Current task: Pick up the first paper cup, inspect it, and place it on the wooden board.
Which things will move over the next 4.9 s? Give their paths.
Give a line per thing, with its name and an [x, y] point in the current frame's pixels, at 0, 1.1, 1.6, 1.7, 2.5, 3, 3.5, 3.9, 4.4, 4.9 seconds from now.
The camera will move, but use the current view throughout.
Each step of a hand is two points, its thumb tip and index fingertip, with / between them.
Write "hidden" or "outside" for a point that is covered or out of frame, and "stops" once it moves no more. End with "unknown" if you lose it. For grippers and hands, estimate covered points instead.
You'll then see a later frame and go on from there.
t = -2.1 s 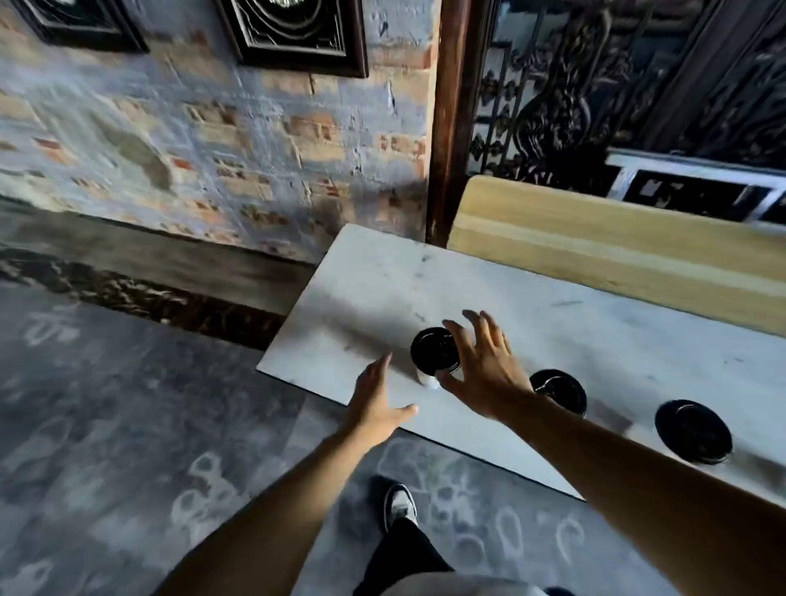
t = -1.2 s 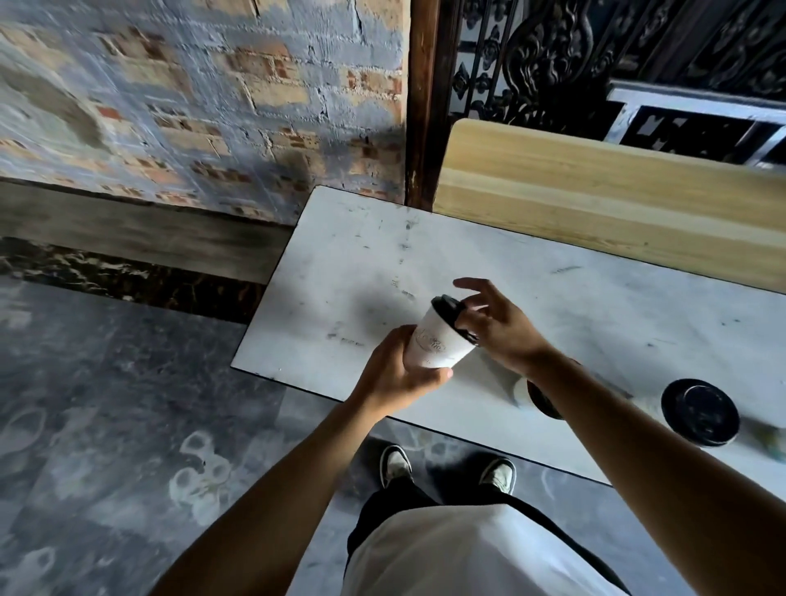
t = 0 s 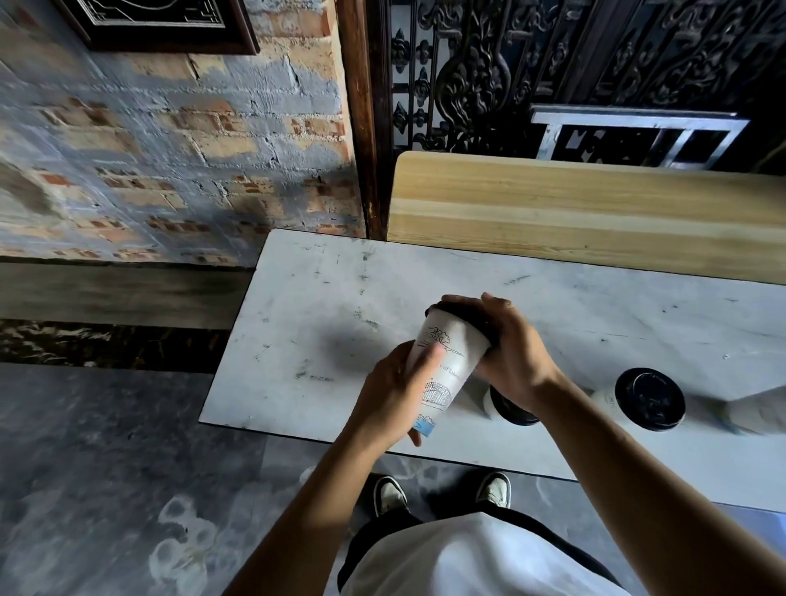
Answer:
white paper cup with black lid: [445, 365] [436, 371] [431, 366] [431, 364] [443, 377] [434, 367] [426, 357] [424, 358] [407, 273] [416, 183]
left hand: [438, 346]/[441, 361] [427, 369]/[426, 329] [388, 370]/[408, 333] [397, 362]/[403, 334] [399, 380]/[423, 349] [416, 363]/[413, 349] [388, 359]/[396, 336] [390, 356]/[397, 333] [394, 297]/[380, 255] [404, 214]/[394, 192]
right hand: [472, 308]/[442, 308] [468, 317]/[445, 307] [460, 351]/[447, 312] [461, 352]/[452, 309] [466, 356]/[453, 314] [464, 358]/[469, 303] [454, 364]/[454, 303] [449, 358]/[436, 321] [420, 296]/[419, 264] [424, 210]/[429, 186]

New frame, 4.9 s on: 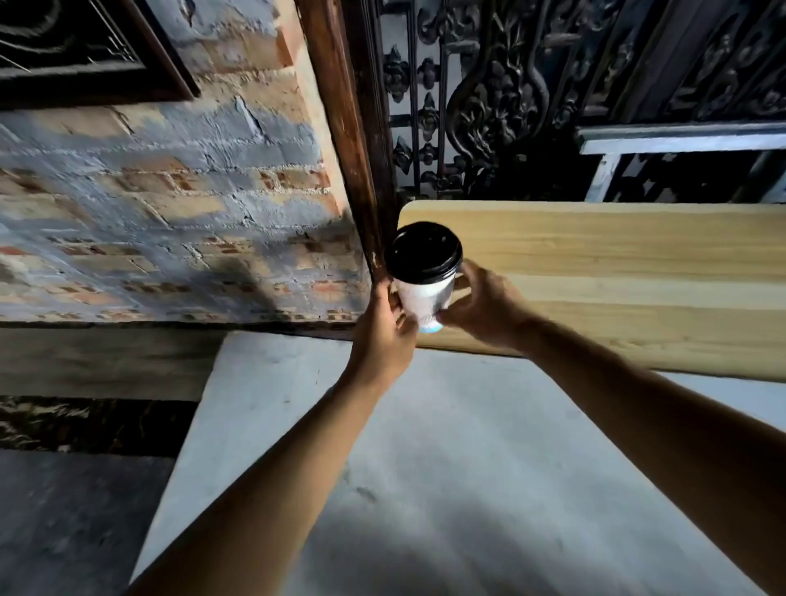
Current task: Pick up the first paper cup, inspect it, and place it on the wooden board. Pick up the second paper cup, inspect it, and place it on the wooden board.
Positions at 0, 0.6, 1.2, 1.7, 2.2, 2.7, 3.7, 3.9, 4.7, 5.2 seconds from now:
white paper cup with black lid: [425, 278] [419, 251] [421, 261] stops
left hand: [409, 322]/[393, 286] [413, 291]/[391, 261] [428, 341]/[389, 295] outside/[509, 578] outside outside outside outside outside outside
right hand: [438, 316]/[445, 275] [429, 279]/[431, 256] [449, 319]/[466, 282] outside/[576, 543] outside outside outside outside outside outside

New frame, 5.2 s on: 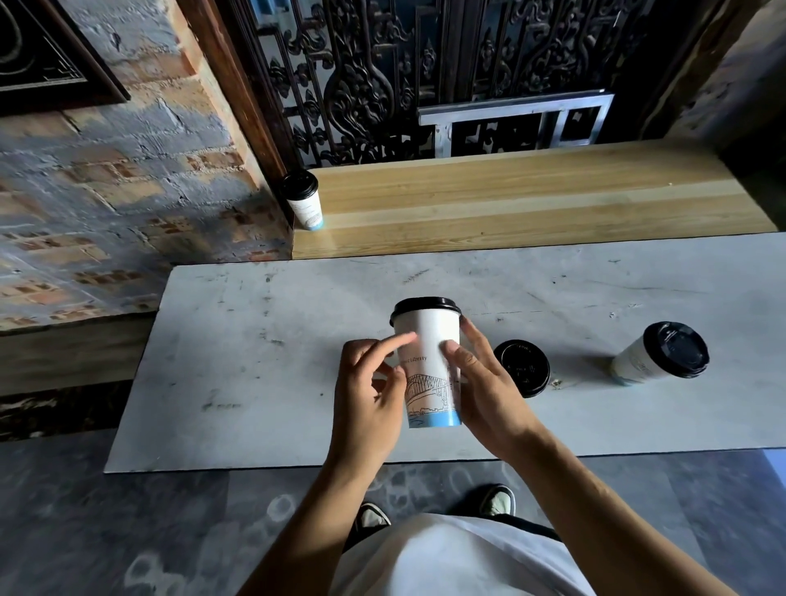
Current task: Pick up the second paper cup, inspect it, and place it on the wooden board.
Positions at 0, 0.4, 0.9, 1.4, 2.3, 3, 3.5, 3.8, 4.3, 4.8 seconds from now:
white paper cup with black lid: [429, 362] [422, 363] [421, 369] [427, 374] [418, 362] [413, 363] [416, 370] [418, 366] [420, 321] [378, 212]
left hand: [392, 367]/[409, 334] [395, 357]/[392, 337] [380, 380]/[403, 359] [397, 377]/[400, 376] [385, 371]/[388, 352] [385, 379]/[383, 353] [384, 386]/[387, 353] [402, 380]/[389, 352] [399, 343]/[389, 312] [373, 235]/[361, 216]
right hand: [441, 346]/[446, 318] [458, 355]/[449, 315] [440, 360]/[443, 331] [459, 373]/[445, 326] [446, 376]/[435, 337] [438, 385]/[436, 336] [444, 372]/[436, 340] [443, 377]/[442, 341] [428, 329]/[418, 323] [389, 237]/[388, 215]

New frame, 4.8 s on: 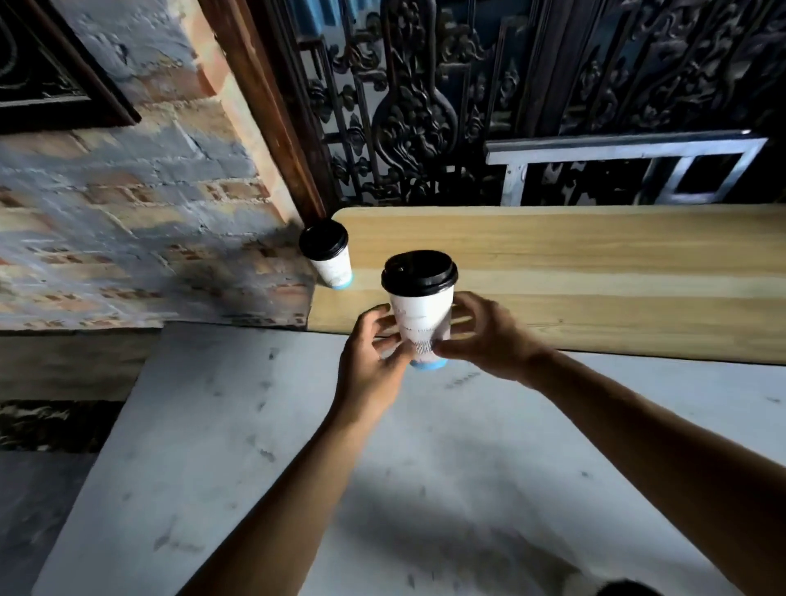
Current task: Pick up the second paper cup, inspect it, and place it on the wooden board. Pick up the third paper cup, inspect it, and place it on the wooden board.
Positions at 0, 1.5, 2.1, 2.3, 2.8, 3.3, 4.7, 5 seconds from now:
white paper cup with black lid: [421, 308] [426, 257] stops
white paper cup with black lid: [614, 587] [614, 587] [614, 587] outside outside outside outside outside
left hand: [410, 339]/[396, 309] [422, 339]/[409, 296] outside/[517, 576] outside outside outside outside outside
right hand: [433, 345]/[435, 306] [487, 345]/[501, 296] outside/[616, 574] outside outside outside/[763, 582] outside outside

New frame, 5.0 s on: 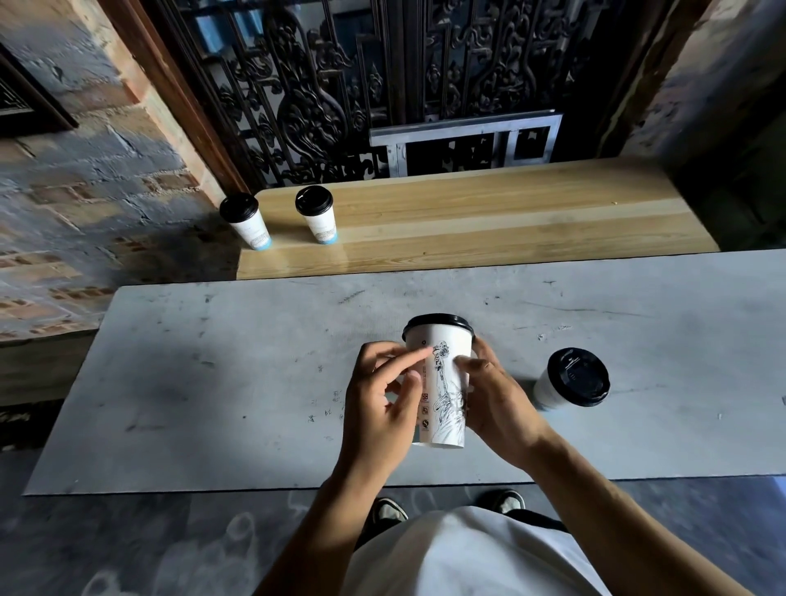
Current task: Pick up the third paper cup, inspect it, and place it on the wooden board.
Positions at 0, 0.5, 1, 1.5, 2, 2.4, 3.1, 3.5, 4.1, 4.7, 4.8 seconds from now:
white paper cup with black lid: [438, 380] [439, 377] [435, 381] [444, 375] [442, 374] [450, 366] [436, 371] [440, 365] [430, 317] [380, 204] [380, 203]
left hand: [411, 368]/[427, 349] [407, 371]/[420, 355] [394, 380]/[408, 371] [402, 387]/[413, 362] [404, 382]/[416, 366] [430, 381]/[420, 368] [416, 381]/[409, 355] [421, 375]/[410, 349] [416, 340]/[399, 309] [382, 232]/[373, 216] [379, 234]/[373, 214]
right hand: [454, 364]/[443, 337] [464, 361]/[457, 331] [469, 373]/[452, 336] [469, 375]/[447, 348] [467, 376]/[451, 344] [468, 369]/[460, 332] [469, 358]/[456, 324] [460, 367]/[460, 330] [433, 342]/[433, 284] [388, 232]/[391, 204] [388, 227]/[391, 200]

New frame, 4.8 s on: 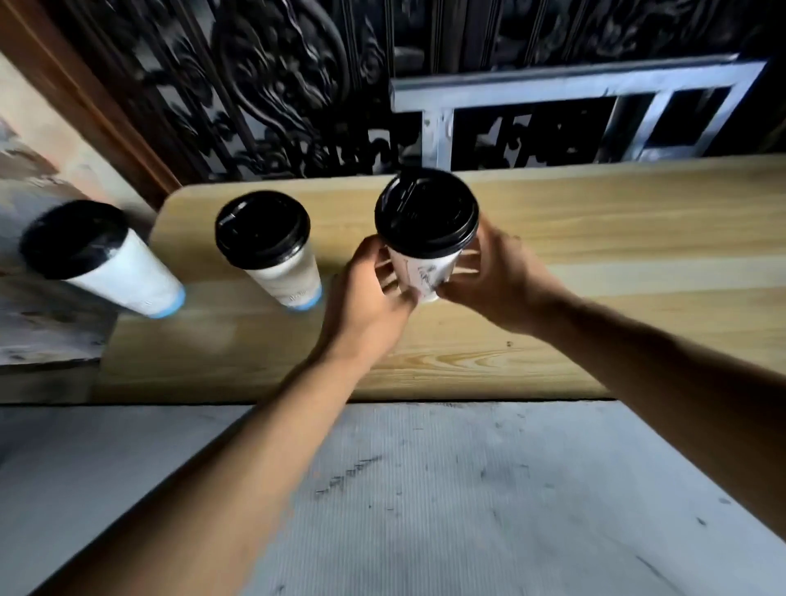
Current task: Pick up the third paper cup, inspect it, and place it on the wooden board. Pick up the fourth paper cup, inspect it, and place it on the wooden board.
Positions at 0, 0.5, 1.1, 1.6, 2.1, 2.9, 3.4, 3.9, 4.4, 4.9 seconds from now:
white paper cup with black lid: [425, 236] [434, 235] [482, 267] stops
left hand: [412, 298]/[401, 252] [424, 301]/[396, 254] outside/[560, 490] outside unknown
right hand: [436, 287]/[442, 224] [458, 298]/[458, 242] outside/[759, 432] unknown

